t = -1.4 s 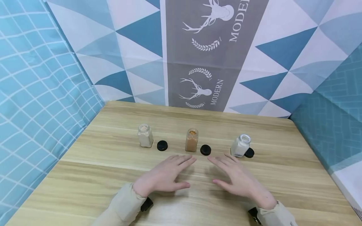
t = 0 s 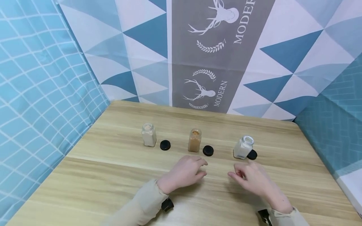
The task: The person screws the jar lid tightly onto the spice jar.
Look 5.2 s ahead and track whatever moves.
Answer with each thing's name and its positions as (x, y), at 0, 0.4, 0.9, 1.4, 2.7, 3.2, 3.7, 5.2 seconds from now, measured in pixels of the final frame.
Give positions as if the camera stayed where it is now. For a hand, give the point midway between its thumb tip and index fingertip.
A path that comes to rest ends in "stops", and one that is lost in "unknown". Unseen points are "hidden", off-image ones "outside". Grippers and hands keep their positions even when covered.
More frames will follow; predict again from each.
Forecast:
left hand: (204, 170) (210, 168) (218, 164) (221, 163) (228, 158) (230, 155) (231, 154) (233, 151)
right hand: (232, 178) (238, 175) (241, 171) (240, 167) (252, 161) (256, 159) (254, 152) (249, 151)

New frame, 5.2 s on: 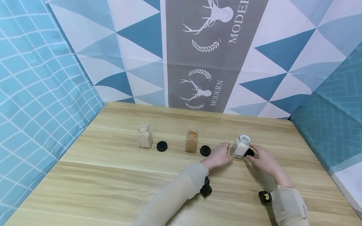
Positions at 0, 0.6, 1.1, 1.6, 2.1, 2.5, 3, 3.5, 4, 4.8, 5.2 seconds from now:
black jar lid: (249, 153) (249, 153) (249, 153) (250, 153) (251, 151) (253, 147) (254, 144) (256, 141) (253, 137) (248, 138) (246, 138)
right hand: (246, 150) (246, 152) (246, 153) (247, 154) (248, 151) (251, 146) (255, 143) (258, 139) (254, 137) (248, 139) (246, 139)

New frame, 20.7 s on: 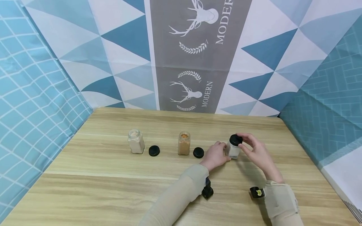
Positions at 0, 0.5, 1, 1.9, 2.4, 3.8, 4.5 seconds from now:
left hand: (227, 153) (228, 154) (229, 152) (230, 153) (225, 152) (204, 166) (182, 160)
right hand: (236, 140) (238, 141) (238, 140) (238, 141) (236, 142) (222, 134) (212, 134)

